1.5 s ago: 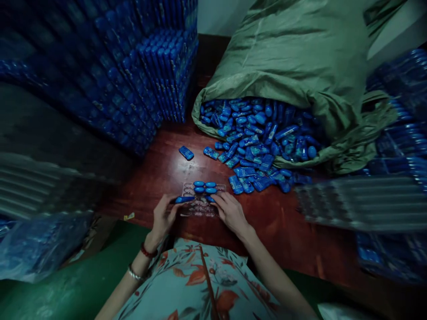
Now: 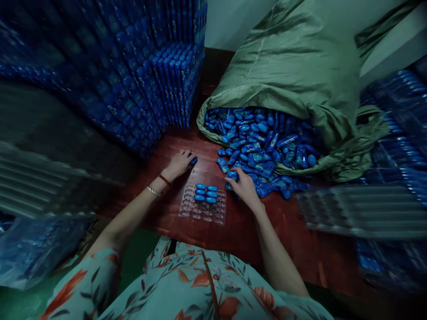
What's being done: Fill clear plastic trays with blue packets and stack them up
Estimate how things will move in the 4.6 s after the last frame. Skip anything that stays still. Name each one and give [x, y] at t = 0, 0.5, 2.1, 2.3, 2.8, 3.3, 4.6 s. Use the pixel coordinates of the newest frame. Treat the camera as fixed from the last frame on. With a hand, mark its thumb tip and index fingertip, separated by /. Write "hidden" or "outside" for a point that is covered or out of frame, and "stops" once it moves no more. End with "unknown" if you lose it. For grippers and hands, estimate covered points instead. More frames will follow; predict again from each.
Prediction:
blue packet: [192, 161] [178, 173] [201, 205] [203, 202] [198, 198] stops
blue packet: [232, 175] [220, 211] [217, 203] [221, 200] [221, 204] stops
blue packet: hidden hidden hidden hidden [226, 160] [207, 160] [203, 206]
blue packet: hidden hidden hidden hidden [240, 192] [221, 216] [208, 208]
left hand: [191, 164]/[195, 156] [176, 174]/[176, 167] [192, 212]/[202, 204] [195, 210]/[203, 204] [228, 163]/[224, 157] [204, 161]/[201, 158] [201, 211]/[207, 206]
right hand: [227, 178]/[229, 173] [218, 214]/[211, 207] [213, 211]/[207, 204] [216, 211]/[213, 204] [238, 196]/[240, 194] [223, 221]/[216, 214] [252, 197]/[255, 191]

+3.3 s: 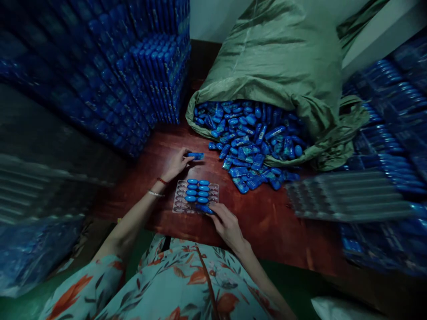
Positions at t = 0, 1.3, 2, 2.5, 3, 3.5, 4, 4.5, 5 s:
blue packet: [195, 156] [191, 201] [183, 198] stops
blue packet: [206, 209] [193, 202] stops
blue packet: hidden hidden [243, 181] [212, 234] [198, 220] [185, 206] [185, 203] [181, 210] [181, 214]
blue packet: hidden [252, 186] [260, 210] [226, 212] [208, 215] [206, 209] [202, 206] [206, 213] [210, 212]
left hand: [194, 157]/[191, 154] [191, 207]/[197, 202] [234, 193]/[242, 187] [208, 236]/[211, 224] unknown
right hand: [214, 215]/[207, 209] [242, 190]/[246, 185] [263, 215]/[266, 212] [230, 216]/[233, 212] [213, 220]/[213, 215] [210, 215]/[205, 206] [204, 209]/[201, 208] [209, 221]/[210, 216] [214, 220]/[217, 211]

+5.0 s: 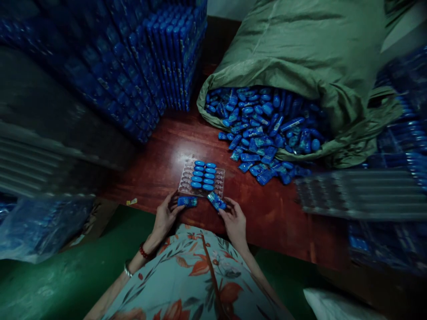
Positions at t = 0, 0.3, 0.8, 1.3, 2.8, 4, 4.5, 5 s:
blue packet: [187, 201] [191, 192] [192, 189] [192, 185] [201, 194] stops
blue packet: [216, 201] [209, 193] [203, 192] [203, 188] [211, 199] stops
blue packet: hidden hidden hidden hidden [235, 164] [228, 170] [227, 171] [231, 175]
blue packet: hidden hidden hidden hidden [237, 135] [197, 158] [198, 158] [201, 161]
left hand: [183, 204]/[180, 193] [182, 199]/[188, 190] [188, 197]/[199, 191] [188, 192]/[197, 182] [231, 146]/[234, 146] [194, 163]/[196, 161] [196, 166]/[198, 170] [228, 151]/[232, 150]
right hand: [221, 208]/[224, 200] [222, 206]/[209, 193] [205, 199]/[197, 194] [204, 196]/[196, 190] [241, 154]/[237, 148] [229, 173]/[232, 171] [231, 173]/[228, 174] [243, 165]/[233, 158]

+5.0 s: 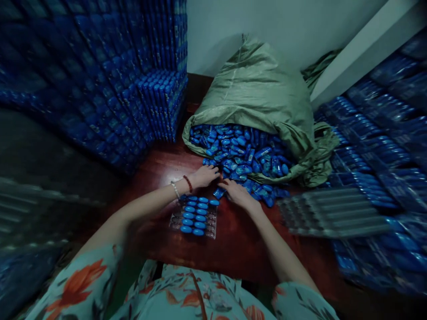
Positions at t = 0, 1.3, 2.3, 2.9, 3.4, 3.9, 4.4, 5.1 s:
blue packet: hidden hidden hidden [209, 174] [158, 197] [181, 203] stops
blue packet: hidden hidden hidden [220, 187] [236, 228] [214, 219] [216, 216] [210, 221]
left hand: [213, 178]/[216, 177] [177, 209]/[188, 203] [200, 207]/[204, 196] [206, 185]/[214, 177] [158, 199]/[158, 191] [174, 211]/[184, 206] [180, 209]/[187, 206] [196, 202]/[198, 191]
right hand: [228, 191]/[218, 185] [223, 215]/[212, 206] [210, 192]/[208, 177] [218, 188]/[214, 176] [238, 225]/[244, 216] [224, 222]/[213, 216] [215, 223]/[206, 217] [218, 180]/[218, 169]

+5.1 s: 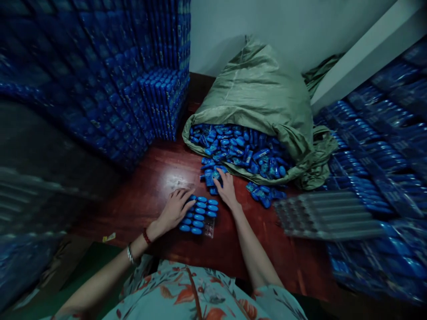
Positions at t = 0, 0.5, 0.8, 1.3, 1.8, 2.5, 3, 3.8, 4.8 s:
blue packet: hidden [183, 178] [179, 187] [164, 215] [170, 214] [167, 215] [167, 215] hidden hidden
blue packet: hidden [215, 182] [226, 185] [211, 222] [204, 223] [201, 223] [201, 219] stops
blue packet: hidden hidden [183, 177] [183, 177] [183, 177] [183, 177] [183, 174] [161, 221] [165, 216]
blue packet: hidden hidden [206, 181] [206, 181] [206, 181] [206, 181] [204, 179] [201, 230] [201, 223]
left hand: [192, 200]/[195, 189] [181, 180]/[180, 175] [177, 188]/[175, 184] [157, 217]/[158, 210] [166, 221]/[176, 218] [166, 198]/[171, 196] [184, 176]/[189, 174] [156, 228]/[167, 221] [176, 170]/[184, 166]
right hand: [215, 179]/[216, 168] [210, 185]/[210, 174] [227, 184]/[232, 177] [218, 229]/[211, 220] [208, 228]/[201, 224] [204, 227]/[199, 221] [202, 181]/[195, 178] [212, 236]/[198, 229] [220, 188]/[211, 181]

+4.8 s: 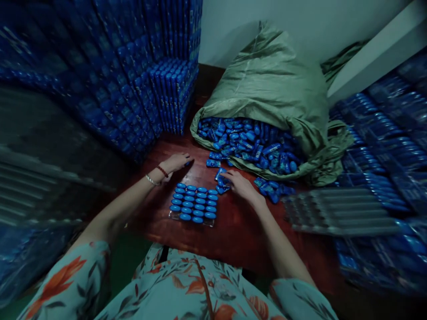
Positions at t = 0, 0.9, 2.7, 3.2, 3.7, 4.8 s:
clear plastic tray: [193, 205] [193, 205] [181, 144] [161, 49] [162, 45] [162, 45]
blue packet: [188, 162] [174, 218] hidden hidden hidden hidden
blue packet: [225, 180] [209, 224] hidden hidden hidden hidden
left hand: [184, 164]/[192, 160] [166, 223]/[178, 215] unknown
right hand: [229, 182]/[220, 175] [217, 229]/[209, 221] [213, 137]/[217, 122] [178, 42]/[179, 44] [184, 143]/[178, 135] [298, 222]/[294, 213]

